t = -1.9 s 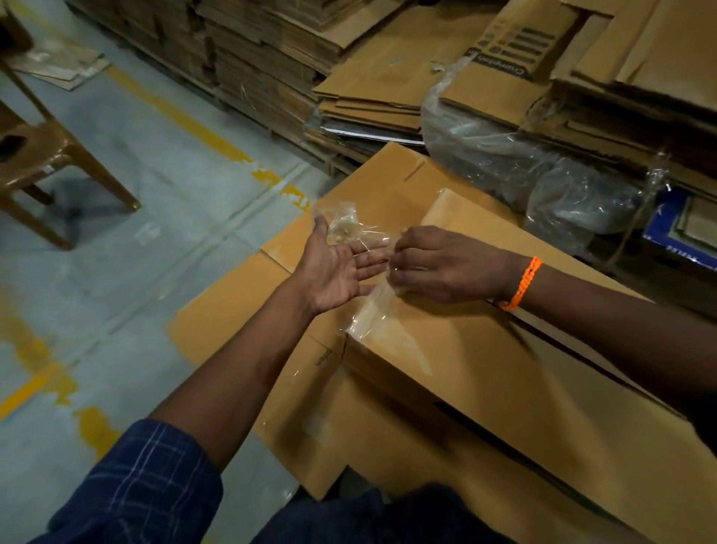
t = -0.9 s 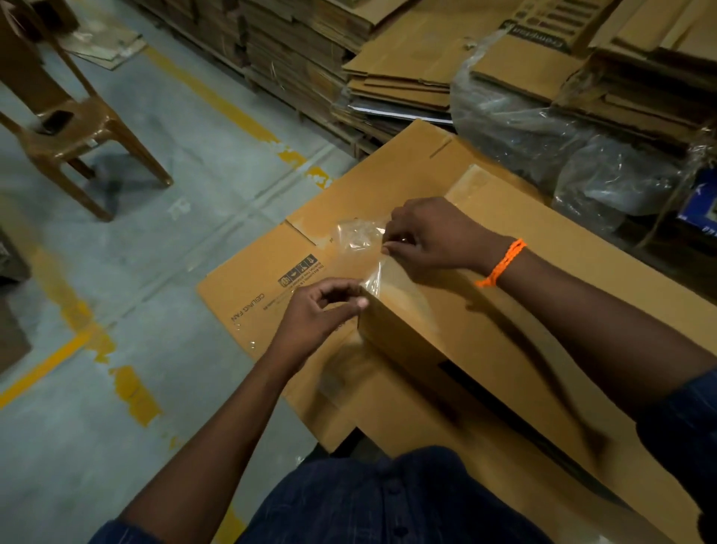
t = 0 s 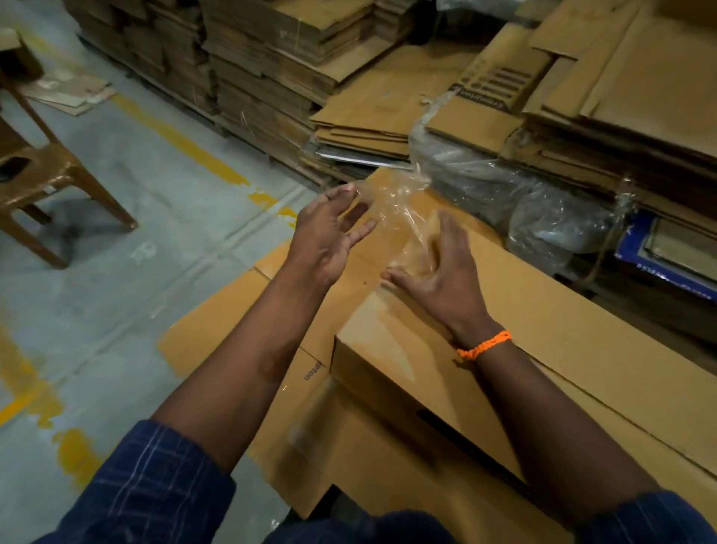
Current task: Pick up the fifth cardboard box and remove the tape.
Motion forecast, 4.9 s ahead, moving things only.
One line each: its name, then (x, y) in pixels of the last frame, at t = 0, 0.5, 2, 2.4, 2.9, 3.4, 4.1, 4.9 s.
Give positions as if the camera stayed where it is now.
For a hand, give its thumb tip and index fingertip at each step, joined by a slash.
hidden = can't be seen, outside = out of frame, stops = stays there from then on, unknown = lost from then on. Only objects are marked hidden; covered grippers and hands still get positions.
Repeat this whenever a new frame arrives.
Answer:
clear packing tape: (399, 204) (373, 216) (457, 166) (534, 245) (667, 370) hidden hidden hidden
brown Crompton cardboard box: (538, 365) (532, 361) (493, 345) (507, 384) stops
left hand: (356, 194)/(355, 192) (309, 166)/(310, 166) (437, 263)/(421, 224) (551, 198)/(537, 215) (634, 324)/(601, 293) outside outside outside
right hand: (384, 274)/(434, 212) (408, 260)/(427, 223) (477, 169)/(476, 157) (553, 203)/(543, 218) (689, 398)/(705, 327) outside outside outside

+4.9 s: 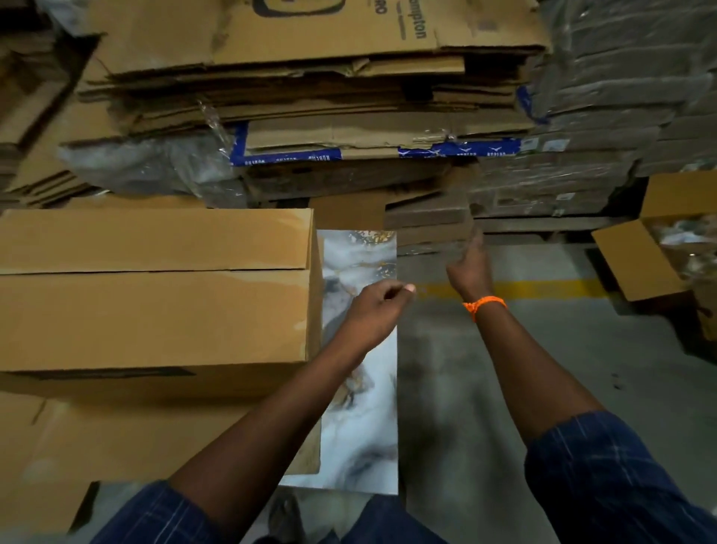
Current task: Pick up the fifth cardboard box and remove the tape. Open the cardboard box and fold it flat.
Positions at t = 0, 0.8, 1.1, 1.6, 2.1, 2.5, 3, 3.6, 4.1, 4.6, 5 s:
brown Crompton cardboard box: (151, 303) (150, 303) (125, 308) (161, 332) (170, 338) (195, 339) (213, 351) (205, 317) (214, 316) (190, 318) (186, 316)
left hand: (412, 284)/(415, 292) (206, 313)/(194, 265) (166, 281)/(158, 231) (158, 419)/(171, 341) (185, 341)/(182, 333) (210, 343)/(170, 285) (146, 334)/(94, 278) outside (12, 311)/outside (297, 309)/(297, 271) (292, 334)/(288, 310)
right hand: (447, 264)/(474, 234) (209, 319)/(242, 252) (212, 236)/(237, 236) (245, 409)/(210, 326) (211, 351)/(228, 329) (231, 296)/(211, 234) (239, 224)/(230, 206) (279, 195)/(270, 150) (254, 236)/(240, 191) (394, 246)/(420, 225) (338, 312)/(345, 311)

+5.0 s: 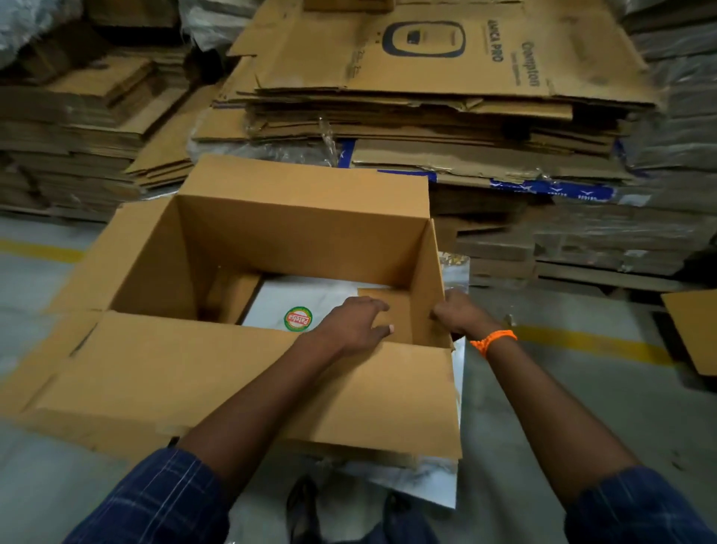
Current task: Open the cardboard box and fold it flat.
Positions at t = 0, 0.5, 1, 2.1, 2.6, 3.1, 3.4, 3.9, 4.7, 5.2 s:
brown Crompton cardboard box: (286, 297) (291, 302) (228, 376) (186, 427) (157, 460) (127, 484) (135, 485) (74, 497) (130, 432) (109, 335)
left hand: (391, 327)/(384, 306) (376, 311)/(376, 326) (242, 400)/(245, 367) (124, 468)/(158, 445) (92, 453)/(155, 445) (82, 543)/(93, 518) outside/(63, 540) (32, 474)/(42, 450) outside (15, 328)/(13, 317)
right hand: (430, 317)/(433, 317) (446, 295)/(444, 296) (422, 393)/(401, 359) (301, 495)/(331, 461) outside (107, 481)/(175, 391) outside/(112, 484) (229, 482)/(275, 413) (268, 450)/(281, 456) (212, 378)/(210, 397)

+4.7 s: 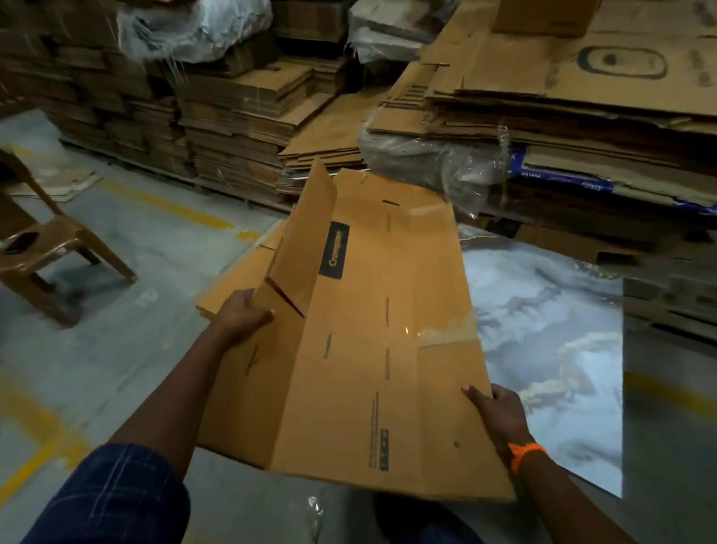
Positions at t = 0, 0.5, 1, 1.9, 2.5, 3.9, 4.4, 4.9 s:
brown Crompton cardboard box: (358, 337) (328, 286) (340, 269) (348, 273) (328, 282) (259, 161) (311, 115) (343, 141)
stack of flattened cardboard boxes: (247, 269) (247, 269) (247, 269) (229, 293) hidden hidden hidden hidden
left hand: (274, 312)/(271, 310) (254, 245)/(249, 238) (248, 236)/(244, 239) (245, 262)/(253, 277) (213, 268)/(224, 291) (153, 135)/(155, 141) (228, 83)/(230, 98) (289, 129)/(288, 141)
right hand: (464, 384)/(468, 394) (396, 320)/(392, 335) (375, 304)/(365, 321) (333, 324)/(345, 346) (324, 324)/(333, 340) (227, 157)/(250, 167) (297, 100)/(306, 105) (335, 118)/(346, 129)

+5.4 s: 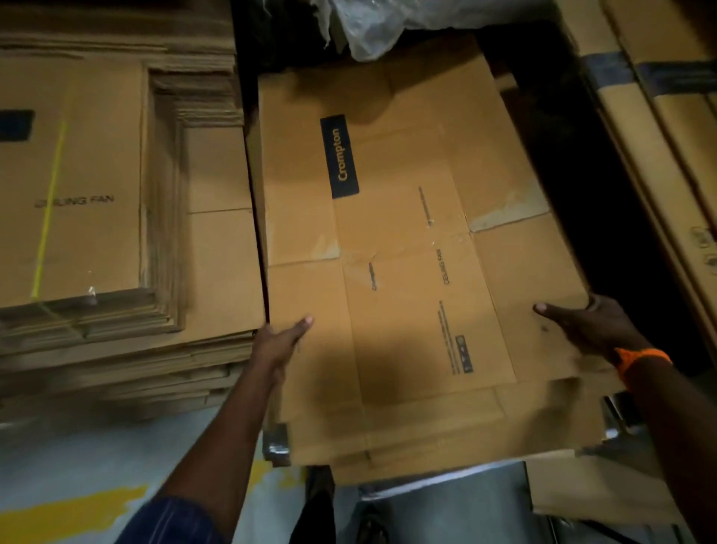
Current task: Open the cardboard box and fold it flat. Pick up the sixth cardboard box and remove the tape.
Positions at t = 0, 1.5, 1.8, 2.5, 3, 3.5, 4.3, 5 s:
brown Crompton cardboard box: (409, 241) (521, 321) stops
stack of flattened cardboard boxes: (414, 421) outside outside hidden hidden hidden hidden hidden

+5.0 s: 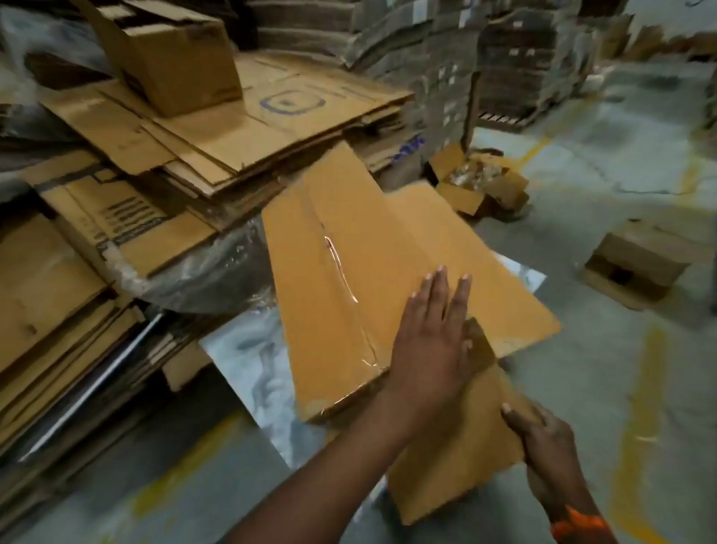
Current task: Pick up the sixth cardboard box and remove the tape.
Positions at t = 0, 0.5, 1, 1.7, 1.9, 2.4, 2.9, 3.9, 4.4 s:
brown Crompton cardboard box: (375, 292) (395, 339) (364, 320) (317, 320) (337, 306) (338, 302) (335, 293) (328, 268) (336, 292)
left hand: (470, 337)/(464, 276) (473, 428)/(466, 391) (408, 352)/(365, 361) (325, 317)/(302, 306) (385, 252)/(356, 259) (437, 239)/(405, 228) (430, 221)/(416, 219) (386, 190)/(387, 197) (421, 224)/(422, 226)
right hand: (500, 406)/(505, 396) (472, 493)/(473, 523) (511, 325)/(510, 324) (427, 219)/(424, 218) (420, 229)/(413, 231) (423, 224)/(429, 230) (425, 198)/(426, 218) (386, 250)/(395, 264) (420, 247)/(426, 245)

